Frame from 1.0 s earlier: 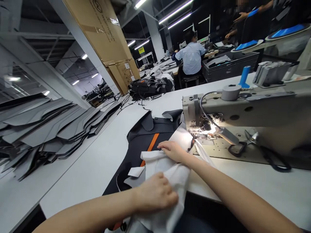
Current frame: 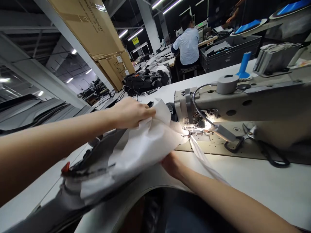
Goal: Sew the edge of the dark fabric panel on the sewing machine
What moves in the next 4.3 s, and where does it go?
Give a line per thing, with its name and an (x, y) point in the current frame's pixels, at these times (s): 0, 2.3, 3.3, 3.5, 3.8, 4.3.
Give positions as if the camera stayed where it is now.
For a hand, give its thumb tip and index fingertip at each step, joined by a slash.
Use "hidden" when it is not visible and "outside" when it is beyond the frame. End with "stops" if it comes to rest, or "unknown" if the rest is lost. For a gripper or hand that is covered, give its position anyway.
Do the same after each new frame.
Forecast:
dark fabric panel with white lining and orange stripe: (124, 152) (147, 155) (149, 158) (150, 157) (150, 157) (149, 153)
light gray binding tape: (205, 162) (205, 162) (205, 162) (195, 166) (201, 169) (196, 165)
left hand: (138, 119)/(145, 117) (205, 180)/(194, 153) (179, 158)/(188, 142) (182, 160)/(190, 143) (188, 165)/(191, 144) (184, 156)/(189, 139)

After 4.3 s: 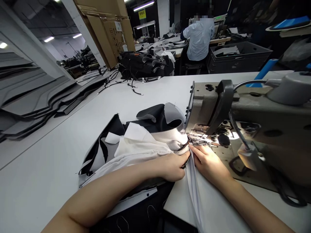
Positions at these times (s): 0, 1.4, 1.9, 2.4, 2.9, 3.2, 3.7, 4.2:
dark fabric panel with white lining and orange stripe: (136, 159) (139, 160) (139, 160) (143, 160) (142, 162) (144, 158) (140, 160) (146, 159)
light gray binding tape: (194, 184) hidden (192, 190) (193, 188) (195, 192) (198, 190) (197, 207) (198, 193)
left hand: (182, 172)/(190, 149) (189, 180)/(190, 161) (189, 173)/(190, 166) (191, 166)/(190, 159) (192, 167)/(190, 160) (192, 155)/(191, 155) (180, 171)/(177, 166) (184, 165)/(186, 160)

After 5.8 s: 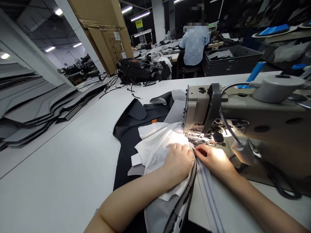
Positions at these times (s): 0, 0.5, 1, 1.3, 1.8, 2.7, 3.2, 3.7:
dark fabric panel with white lining and orange stripe: (155, 159) (155, 154) (154, 148) (154, 147) (154, 148) (133, 175) stops
light gray binding tape: (208, 191) (200, 181) (201, 182) (200, 180) (199, 179) (187, 208) (182, 207) (166, 197)
black-handled scissors: (278, 178) (278, 178) (278, 178) (278, 178) (278, 178) (278, 178) (240, 183) (207, 188)
left hand: (189, 156)/(188, 155) (186, 156)/(186, 155) (186, 149)/(185, 149) (186, 147)/(185, 148) (186, 146)/(185, 148) (160, 187)/(162, 179) (173, 160)/(173, 162) (171, 158)/(169, 157)
right hand: (196, 151)/(195, 152) (193, 150)/(192, 152) (194, 151)/(190, 146) (195, 152)/(190, 146) (194, 152)/(191, 146) (210, 177)/(205, 168) unknown

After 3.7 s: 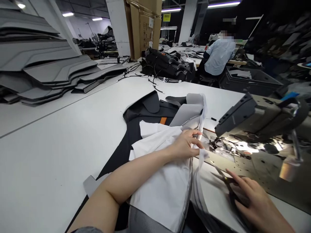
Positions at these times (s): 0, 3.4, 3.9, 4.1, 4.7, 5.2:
dark fabric panel with white lining and orange stripe: (158, 162) hidden (144, 127) (136, 134) (95, 167) (62, 159)
thin black cord: hidden hidden hidden hidden (173, 147) (181, 92)

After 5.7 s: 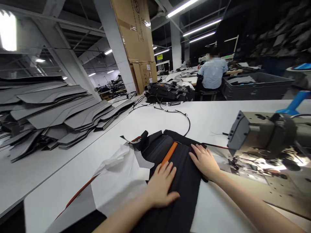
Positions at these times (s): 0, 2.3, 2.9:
dark fabric panel with white lining and orange stripe: (146, 181) (183, 181) (170, 193)
left hand: (180, 195)/(178, 170) (159, 160)/(169, 161) (179, 147)/(176, 125)
right hand: (191, 152)/(192, 146) (237, 214)/(207, 197) outside

